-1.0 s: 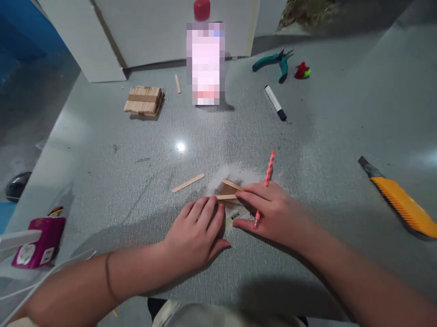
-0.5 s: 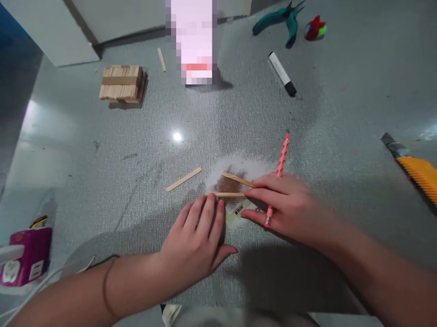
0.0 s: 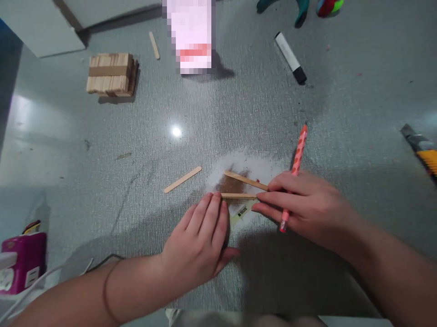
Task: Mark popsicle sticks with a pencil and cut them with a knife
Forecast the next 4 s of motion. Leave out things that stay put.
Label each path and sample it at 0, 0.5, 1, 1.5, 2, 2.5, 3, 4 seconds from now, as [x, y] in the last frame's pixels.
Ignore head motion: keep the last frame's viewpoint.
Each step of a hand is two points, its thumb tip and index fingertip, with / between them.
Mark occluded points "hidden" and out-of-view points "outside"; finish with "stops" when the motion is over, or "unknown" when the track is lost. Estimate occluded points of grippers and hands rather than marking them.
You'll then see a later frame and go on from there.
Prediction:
left hand: [239, 246]/[223, 203] [239, 243]/[224, 203] [244, 255]/[224, 206] [242, 246]/[223, 207] [240, 248]/[225, 205] [243, 245]/[225, 205] [242, 247]/[224, 204] [241, 240]/[227, 202]
right hand: [253, 201]/[262, 206] [254, 197]/[264, 206] [254, 201]/[258, 207] [255, 199]/[259, 207] [254, 197]/[259, 203] [255, 195]/[258, 206] [253, 197]/[255, 201] [254, 199]/[252, 203]

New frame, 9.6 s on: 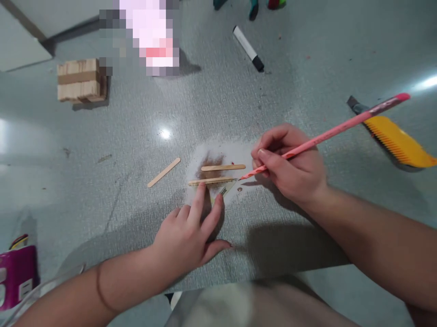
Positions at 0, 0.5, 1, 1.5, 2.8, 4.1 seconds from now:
pink patterned pencil: [313, 143] [304, 149] [310, 151] [279, 149] hidden [260, 145]
wooden popsicle stick: [223, 167] [223, 167] [223, 167] [223, 167] hidden [238, 139]
left hand: [231, 239]/[218, 198] [229, 241]/[219, 198] [226, 240]/[220, 195] [230, 240]/[217, 200] [224, 234]/[216, 200] [220, 223]/[217, 199]
right hand: [247, 153]/[261, 152] [241, 156]/[248, 159] [229, 173]/[238, 173] [219, 168]/[225, 172] unknown

